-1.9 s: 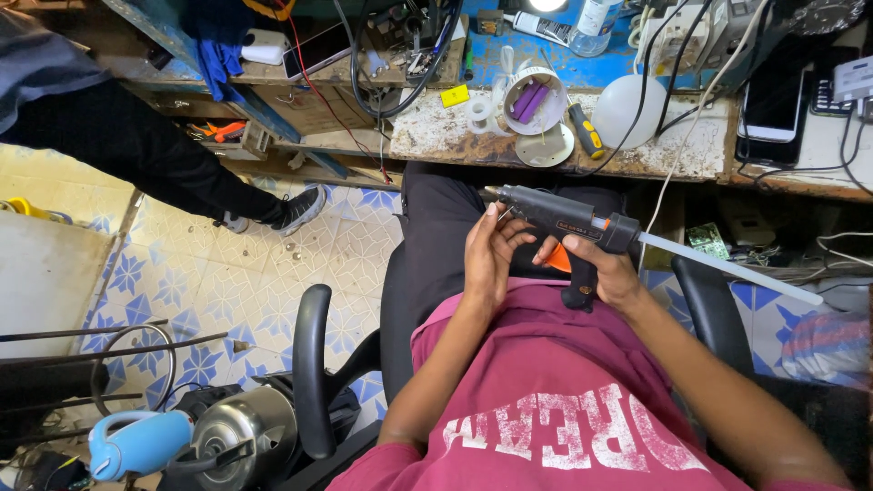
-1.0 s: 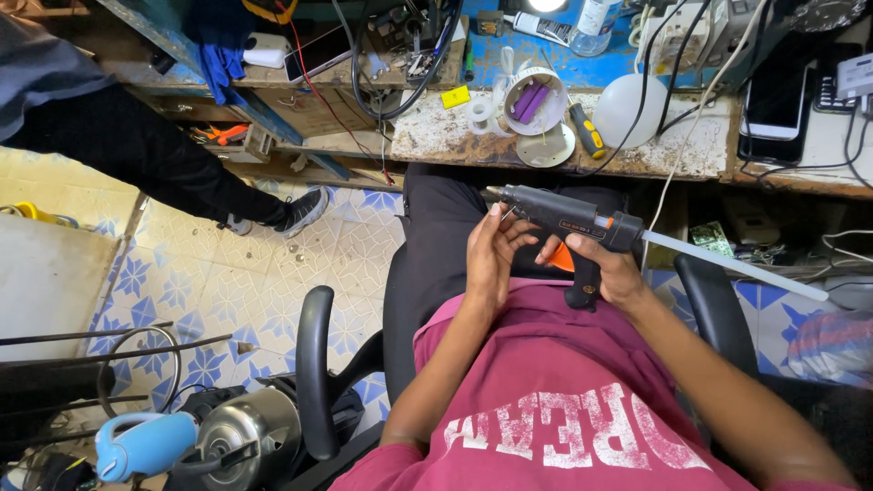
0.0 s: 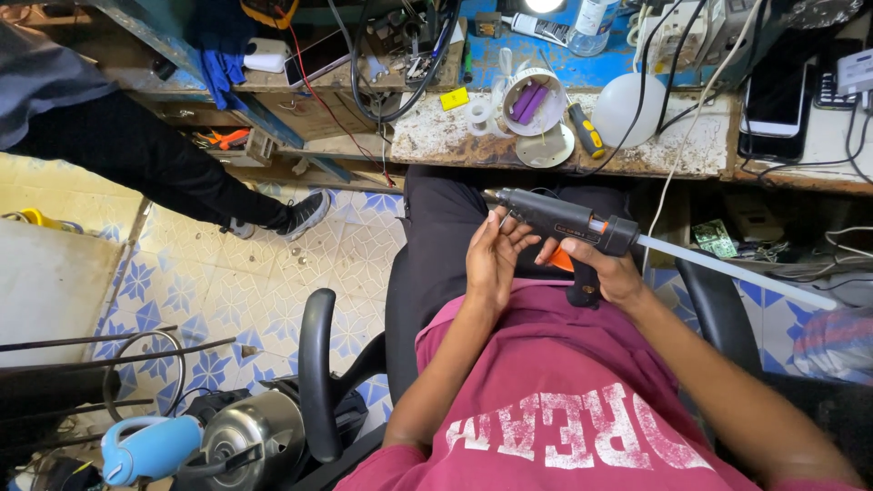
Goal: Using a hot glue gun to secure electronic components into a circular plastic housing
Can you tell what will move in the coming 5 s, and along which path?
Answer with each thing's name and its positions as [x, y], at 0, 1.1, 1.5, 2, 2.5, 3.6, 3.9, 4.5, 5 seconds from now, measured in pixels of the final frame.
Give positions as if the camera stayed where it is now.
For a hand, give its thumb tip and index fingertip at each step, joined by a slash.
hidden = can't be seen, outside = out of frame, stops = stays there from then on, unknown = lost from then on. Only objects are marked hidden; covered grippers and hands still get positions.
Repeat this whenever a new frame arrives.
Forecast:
left hand: [494, 217]/[512, 208] [498, 216]/[517, 207] [509, 218]/[533, 205] [512, 221]/[531, 212] [512, 220]/[528, 209] [514, 219]/[529, 203] [527, 222]/[535, 205] stops
right hand: [555, 240]/[541, 240] [559, 237]/[543, 243] [553, 238]/[541, 232] [537, 238]/[540, 220] stops

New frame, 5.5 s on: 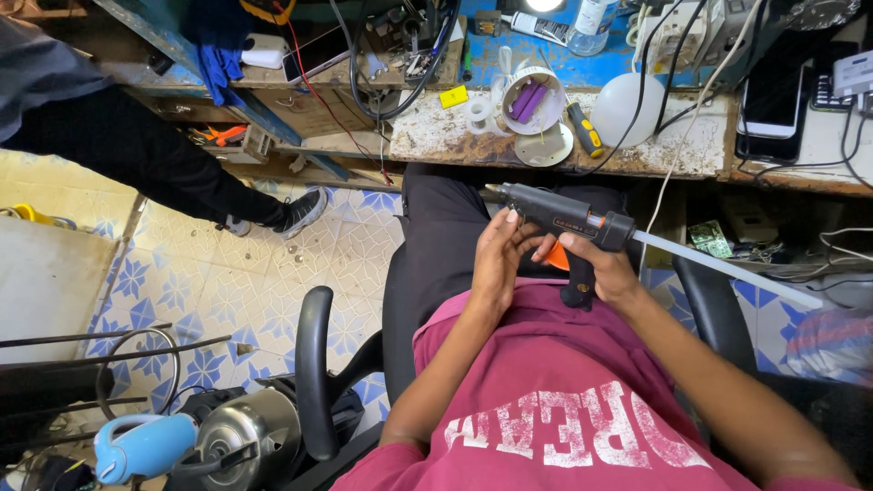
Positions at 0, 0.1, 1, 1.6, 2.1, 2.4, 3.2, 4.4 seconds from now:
right hand: [544, 238]/[541, 229] [558, 228]/[544, 229] [562, 230]/[544, 234] [550, 231]/[544, 225] [554, 231]/[544, 232] [553, 230]/[541, 227] [536, 234]/[543, 215] [529, 237]/[542, 224]

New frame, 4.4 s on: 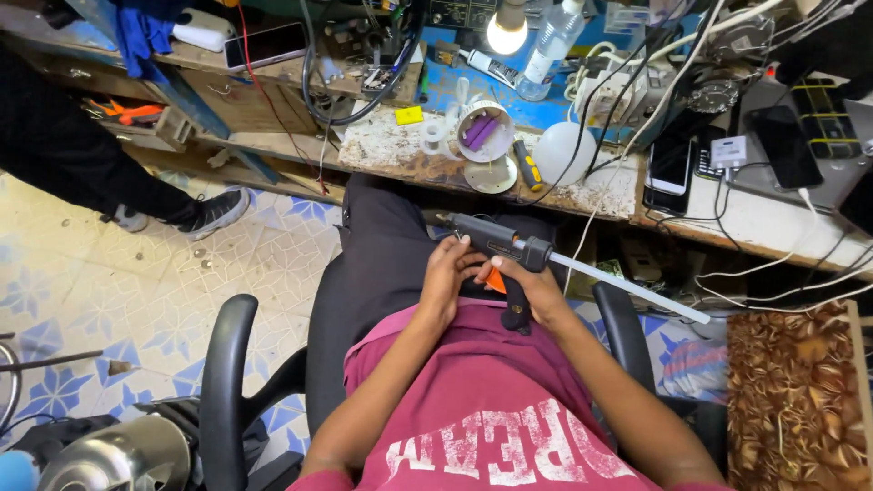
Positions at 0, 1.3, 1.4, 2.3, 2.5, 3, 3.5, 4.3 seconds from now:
black hot glue gun: [502, 244] [502, 245] [502, 245] [529, 246] [534, 253] [532, 253] [547, 237] [586, 192]
left hand: [467, 240]/[470, 243] [466, 241]/[470, 243] [466, 242]/[470, 244] [475, 245]/[479, 226] [489, 258]/[489, 235] [491, 263]/[490, 240] [482, 231]/[490, 212] [481, 129]/[479, 108]
right hand: [475, 258]/[485, 248] [478, 261]/[482, 255] [477, 262]/[482, 256] [528, 262]/[505, 282] [544, 274]/[521, 301] [553, 264]/[529, 303] [562, 249]/[515, 253] [601, 211]/[561, 204]

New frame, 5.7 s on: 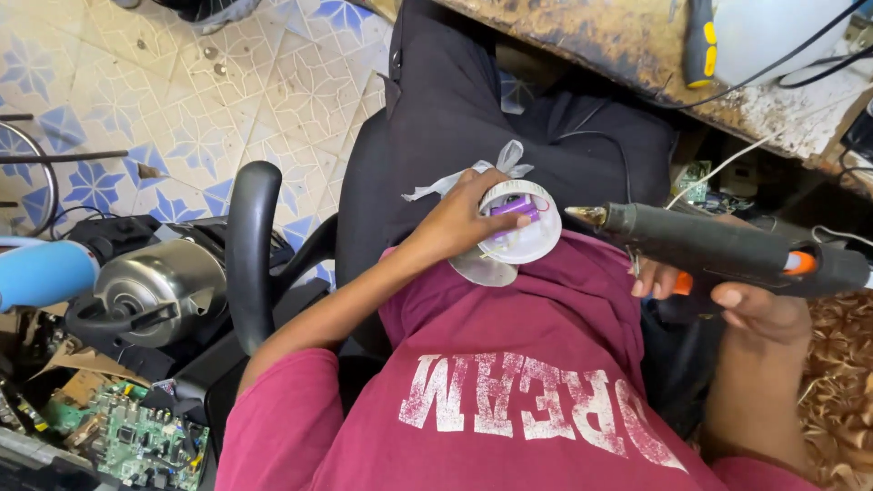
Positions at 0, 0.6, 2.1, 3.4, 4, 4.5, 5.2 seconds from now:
black hot glue gun: [723, 252] [616, 276] [588, 264] [592, 222] stops
left hand: [525, 220]/[518, 191] [519, 236]/[514, 205] [509, 239]/[523, 191] [507, 232]/[537, 188] stops
right hand: [720, 294]/[660, 290] [609, 309]/[598, 287] [573, 299]/[577, 239] [578, 247]/[602, 292] [577, 240]/[605, 284] [586, 252]/[591, 252] [575, 232]/[625, 279]

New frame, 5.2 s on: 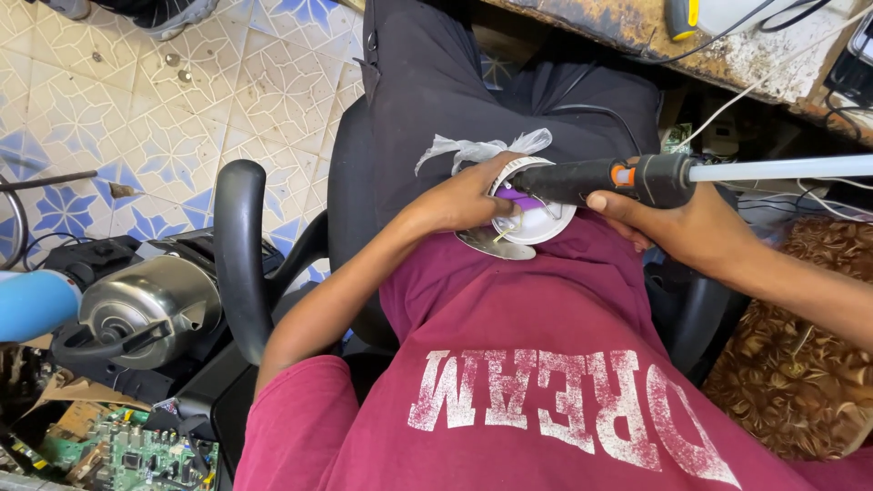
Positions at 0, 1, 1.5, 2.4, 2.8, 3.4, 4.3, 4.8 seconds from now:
black hot glue gun: [607, 183] [598, 185] [593, 184] [589, 188] [590, 184] [593, 185] [590, 187] [582, 190]
right hand: [587, 196]/[643, 239] [589, 222]/[610, 195] [580, 222]/[616, 210] [580, 228]/[596, 204] [583, 222]/[603, 206] [583, 213]/[618, 210] [587, 225]/[609, 198] [578, 228]/[601, 201]

